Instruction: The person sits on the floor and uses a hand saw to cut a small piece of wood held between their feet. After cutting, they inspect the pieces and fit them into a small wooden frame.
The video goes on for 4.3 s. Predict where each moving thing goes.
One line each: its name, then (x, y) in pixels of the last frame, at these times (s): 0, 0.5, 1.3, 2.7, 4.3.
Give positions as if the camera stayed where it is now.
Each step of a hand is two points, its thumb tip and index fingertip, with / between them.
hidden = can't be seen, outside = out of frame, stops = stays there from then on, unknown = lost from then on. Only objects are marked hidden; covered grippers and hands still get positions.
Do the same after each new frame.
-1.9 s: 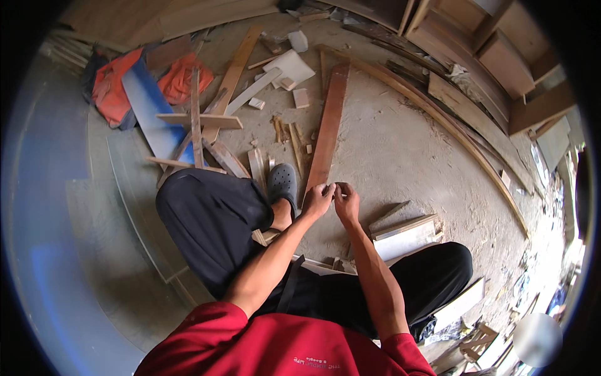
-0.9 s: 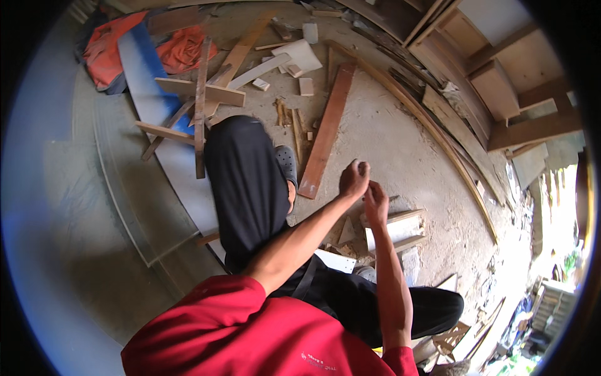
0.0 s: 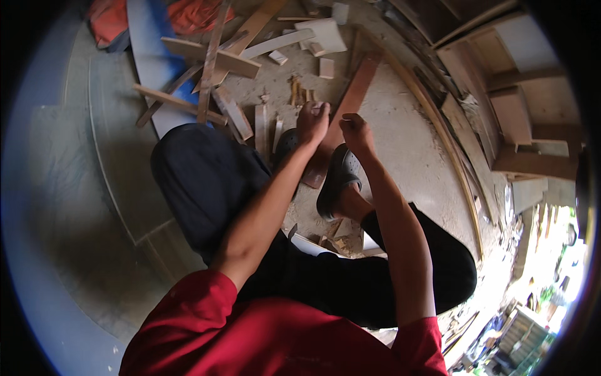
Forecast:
long white-faced plywood strip: (277, 42) (277, 42) (293, 49) (456, 189) (370, 228)
left hand: (327, 106)/(325, 110) (277, 108)/(273, 109) (260, 61)/(264, 49) (459, 178)/(448, 171) (359, 219)/(356, 215)
right hand: (343, 124)/(345, 119) (315, 129)/(327, 118) (320, 126)/(345, 117) (443, 232)/(445, 224) (353, 262)/(353, 263)

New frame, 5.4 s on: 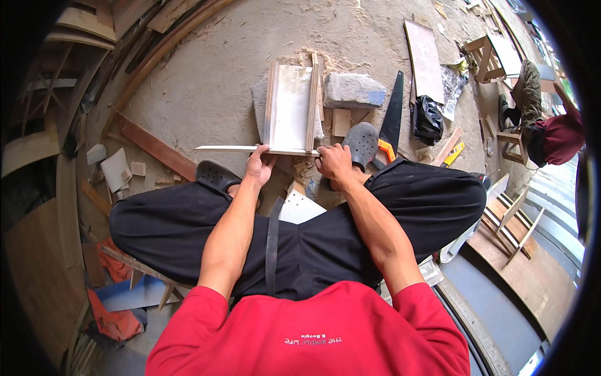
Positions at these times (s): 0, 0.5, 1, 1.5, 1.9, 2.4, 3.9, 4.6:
right hand: (319, 160)/(322, 154) (313, 161)/(318, 150) (305, 161)/(317, 152) stops

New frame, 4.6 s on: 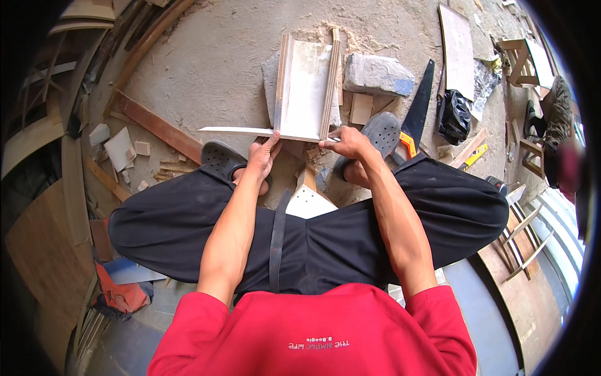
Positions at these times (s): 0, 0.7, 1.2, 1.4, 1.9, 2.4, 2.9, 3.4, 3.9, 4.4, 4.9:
long white-faced plywood strip: (269, 133) (267, 130) (267, 128) (267, 127) (268, 128) (267, 128) (267, 129) (282, 132) stops
left hand: (276, 133)/(277, 133) (283, 128)/(282, 131) (285, 126)/(280, 129) (283, 124)/(280, 127) (282, 123)/(272, 129) (280, 124)/(273, 131) (279, 124)/(274, 136) (278, 119)/(265, 100) (282, 120)/(273, 106) stops
right hand: (321, 146)/(332, 139) (326, 140)/(340, 137) (327, 142)/(325, 128) (327, 141)/(325, 128) (326, 141)/(324, 129) (326, 141)/(327, 133) (325, 140)/(325, 133) (324, 141)/(321, 132) stops

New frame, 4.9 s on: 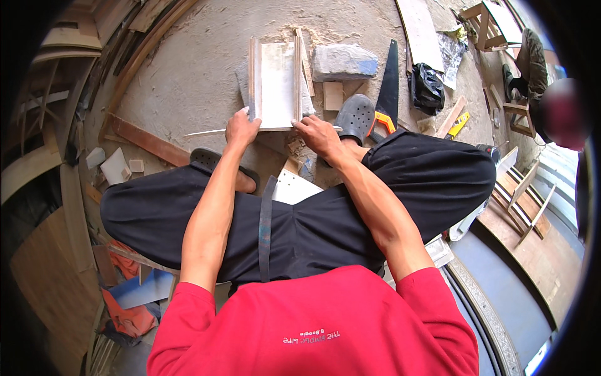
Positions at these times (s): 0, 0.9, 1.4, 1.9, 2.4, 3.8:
long white-faced plywood strip: (263, 130) (262, 130) (261, 129) (259, 131) (252, 136) (204, 99)
left hand: (258, 121)/(248, 110) (256, 117)/(246, 111) (255, 115)/(248, 111) (230, 117)/(194, 129) (235, 135)/(241, 138) (141, 133)/(165, 99)
right hand: (303, 131)/(295, 123) (299, 132)/(295, 122) (300, 133)/(299, 113) (301, 133)/(310, 119) (302, 143)/(314, 134) (339, 78)/(332, 72)

